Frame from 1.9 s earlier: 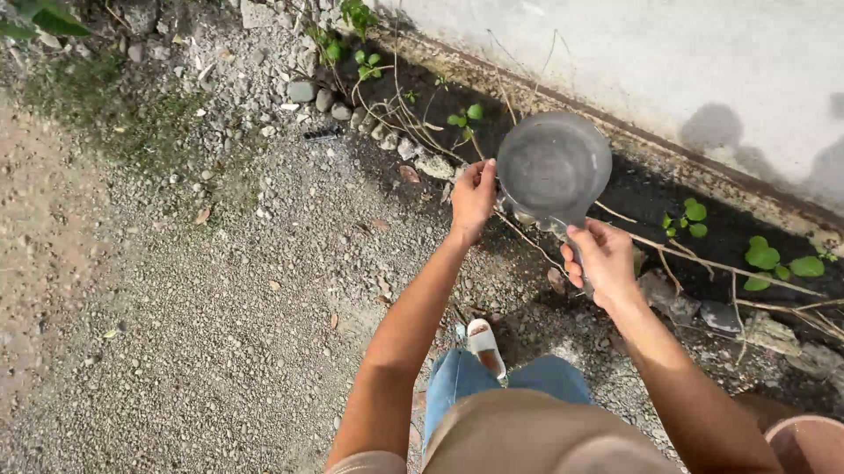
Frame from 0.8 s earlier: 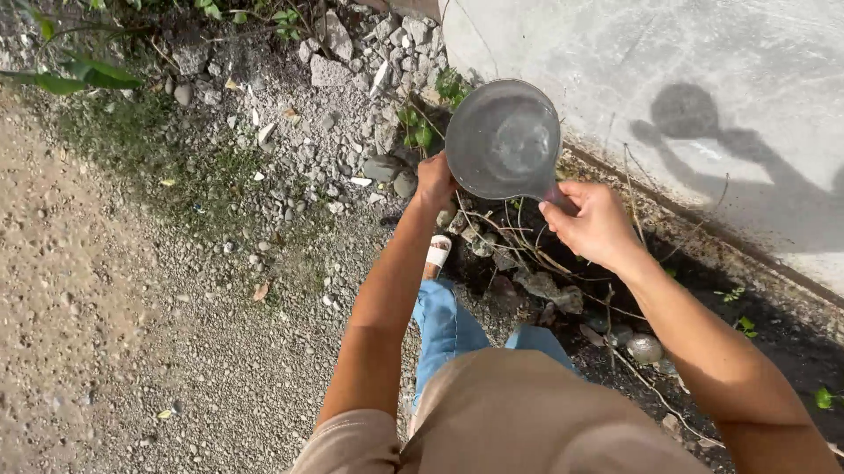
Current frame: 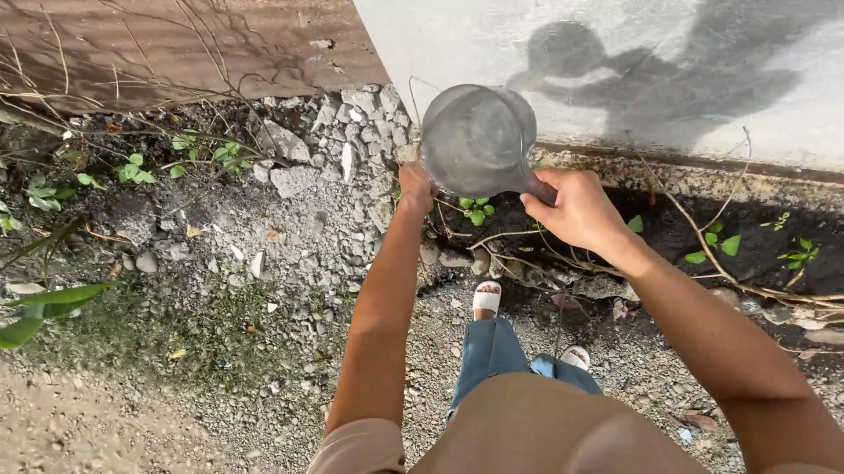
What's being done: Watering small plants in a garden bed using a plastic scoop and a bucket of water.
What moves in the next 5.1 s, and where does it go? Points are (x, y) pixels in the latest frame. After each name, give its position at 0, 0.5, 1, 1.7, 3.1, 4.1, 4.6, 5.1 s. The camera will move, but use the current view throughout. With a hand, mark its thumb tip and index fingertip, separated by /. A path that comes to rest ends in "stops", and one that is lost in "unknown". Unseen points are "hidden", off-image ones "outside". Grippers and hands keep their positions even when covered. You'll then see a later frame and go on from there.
gray translucent plastic scoop: (479, 142) (498, 138) (531, 128) (521, 126) (665, 172) (586, 189) (471, 155) (712, 185)
left hand: (432, 195)/(429, 189) (455, 182)/(448, 183) (476, 144)/(482, 148) (471, 164)/(473, 165) (575, 195)/(579, 186) (501, 202)/(510, 199) (412, 181)/(423, 179) (591, 190)/(596, 186)
right hand: (524, 202)/(527, 192) (537, 197)/(543, 186) (573, 190)/(580, 181) (573, 190)/(580, 180) (712, 250)/(717, 235) (641, 258)/(642, 237) (531, 223)/(532, 209) (756, 277)/(765, 260)

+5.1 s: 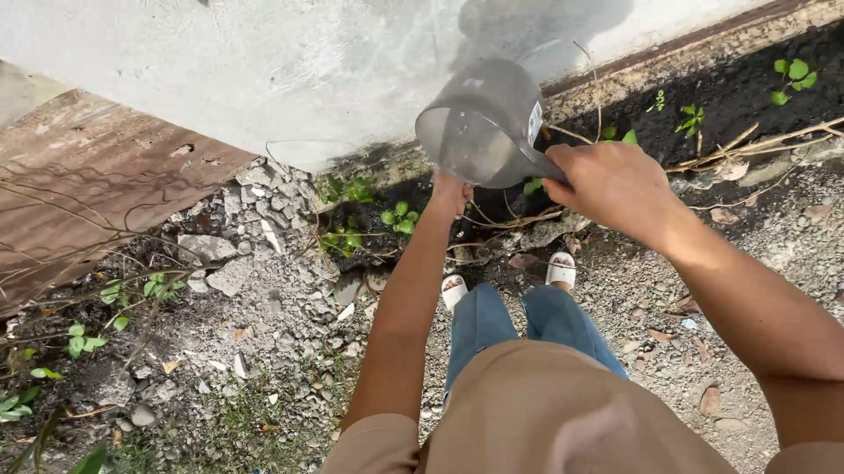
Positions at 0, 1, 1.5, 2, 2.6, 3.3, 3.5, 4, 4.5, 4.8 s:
gray translucent plastic scoop: (480, 124) (578, 87) (692, 54) (648, 79) (367, 170) (617, 75) (708, 41) (629, 77) (331, 201) (253, 227)
left hand: (462, 157)/(466, 151) (486, 160)/(497, 153) (578, 117)/(575, 115) (544, 149)/(543, 142) (354, 208)/(354, 203) (533, 133)/(534, 132) (582, 121)/(587, 117) (543, 142)/(546, 135) (344, 226)/(351, 220) (299, 241)/(311, 233)
right hand: (551, 182)/(558, 163) (664, 133)/(650, 118) (775, 121)/(769, 96) (734, 140)/(729, 116) (461, 199)/(457, 188) (702, 136)/(688, 111) (791, 115)/(783, 86) (712, 134)/(701, 108) (413, 224)/(402, 210) (335, 241)/(325, 227)

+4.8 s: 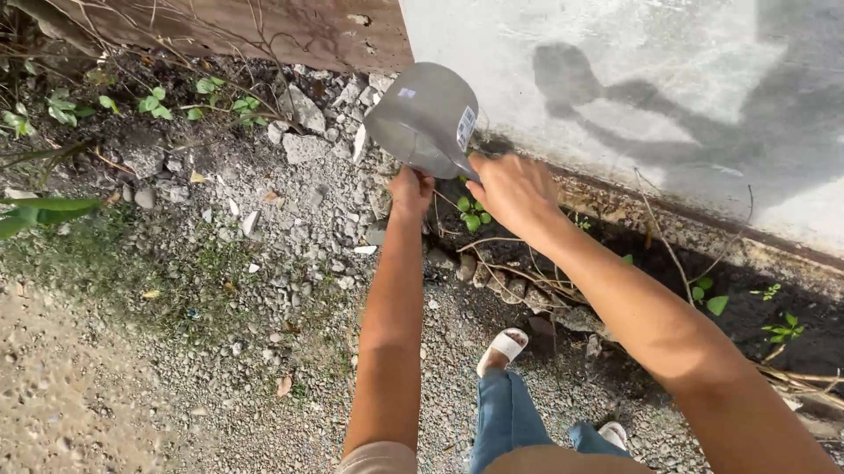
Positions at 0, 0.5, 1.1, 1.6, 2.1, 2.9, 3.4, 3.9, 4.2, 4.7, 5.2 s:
gray translucent plastic scoop: (423, 120) (390, 107) (387, 85) (624, 242) outside outside outside outside outside outside outside
left hand: (406, 164)/(419, 166) (394, 160)/(403, 160) (380, 138)/(386, 136) (605, 230)/(588, 222) outside outside outside outside outside outside outside
right hand: (479, 186)/(475, 168) (446, 171)/(446, 152) (453, 165)/(452, 146) (627, 299)/(623, 296) outside outside outside outside outside outside outside

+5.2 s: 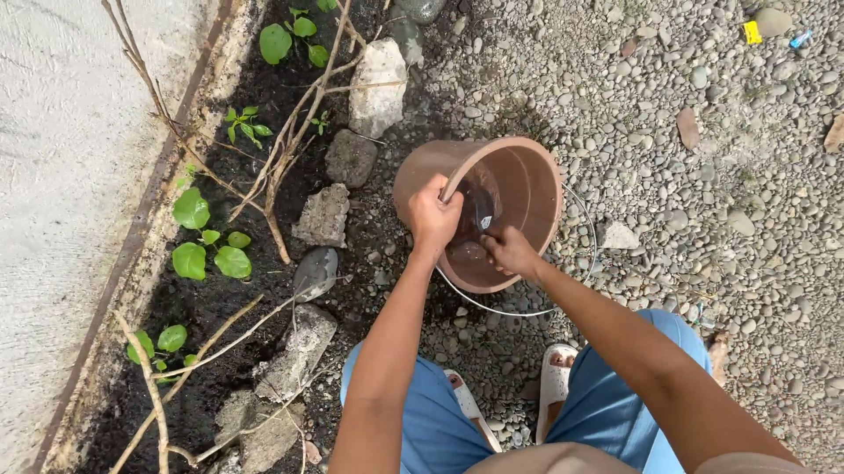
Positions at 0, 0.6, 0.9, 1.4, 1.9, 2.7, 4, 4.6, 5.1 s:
gray translucent plastic scoop: (475, 213) (469, 167) (414, 131) hidden hidden hidden hidden hidden hidden
brown plastic bucket: (481, 212) (462, 205) (438, 212) (438, 212) (438, 212) hidden hidden hidden hidden
left hand: (450, 196)/(449, 201) (386, 185)/(392, 207) (361, 204)/(354, 211) unknown
right hand: (482, 240)/(482, 251) (538, 206)/(518, 217) (519, 195)/(493, 176) unknown

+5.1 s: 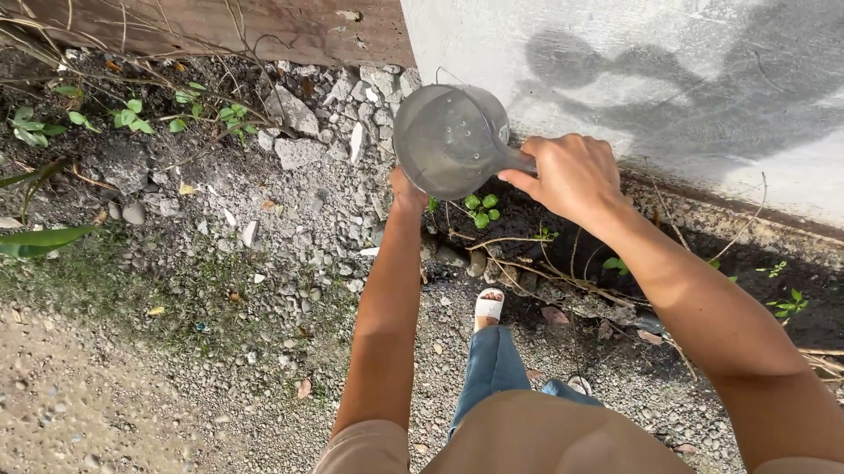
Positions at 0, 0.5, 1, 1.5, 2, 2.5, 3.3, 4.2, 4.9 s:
gray translucent plastic scoop: (451, 142) (484, 114) (507, 106) (516, 100) (507, 118) (567, 160) (698, 219) (761, 230) outside
left hand: (440, 176)/(419, 167) (450, 145)/(445, 149) (446, 148)/(458, 147) (447, 164)/(461, 161) (460, 190)/(473, 190) (492, 196)/(504, 199) (565, 211)/(573, 216) (602, 219)/(611, 209) (638, 226)/(640, 222)
right hand: (516, 182)/(530, 164) (552, 165)/(569, 148) (573, 155)/(591, 141) (582, 151)/(602, 134) (571, 169)/(589, 148) (625, 215)/(643, 199) (744, 292)/(773, 278) (782, 294)/(837, 303) outside

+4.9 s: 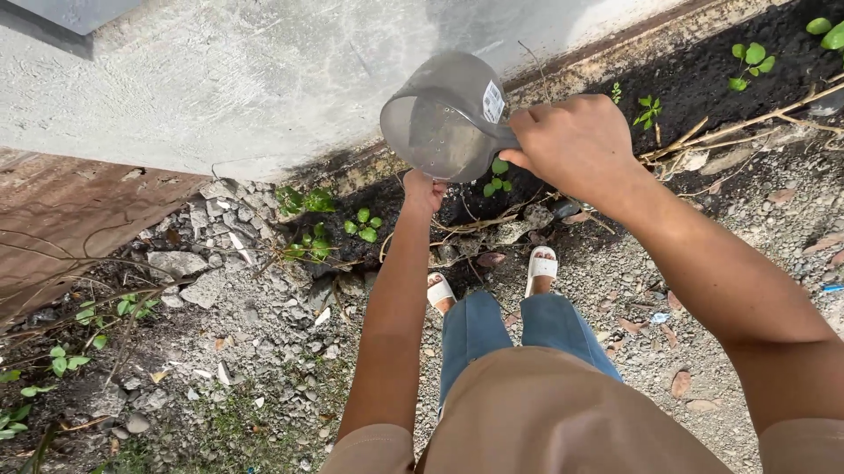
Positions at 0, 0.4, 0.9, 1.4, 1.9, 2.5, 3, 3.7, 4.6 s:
gray translucent plastic scoop: (444, 117) (412, 116) (531, 73) (591, 65) (533, 97) (726, 9) outside outside outside
left hand: (430, 164)/(433, 159) (404, 170)/(407, 161) (473, 144)/(479, 133) (521, 144)/(522, 129) (472, 158)/(477, 148) (597, 106)/(596, 96) (635, 83)/(639, 77) (630, 79)/(631, 77) outside
right hand: (513, 154)/(524, 125) (480, 150)/(487, 122) (590, 120)/(631, 94) (652, 114)/(700, 80) (600, 123)/(631, 92) (789, 64)/outside outside outside (732, 31)/(716, 37)

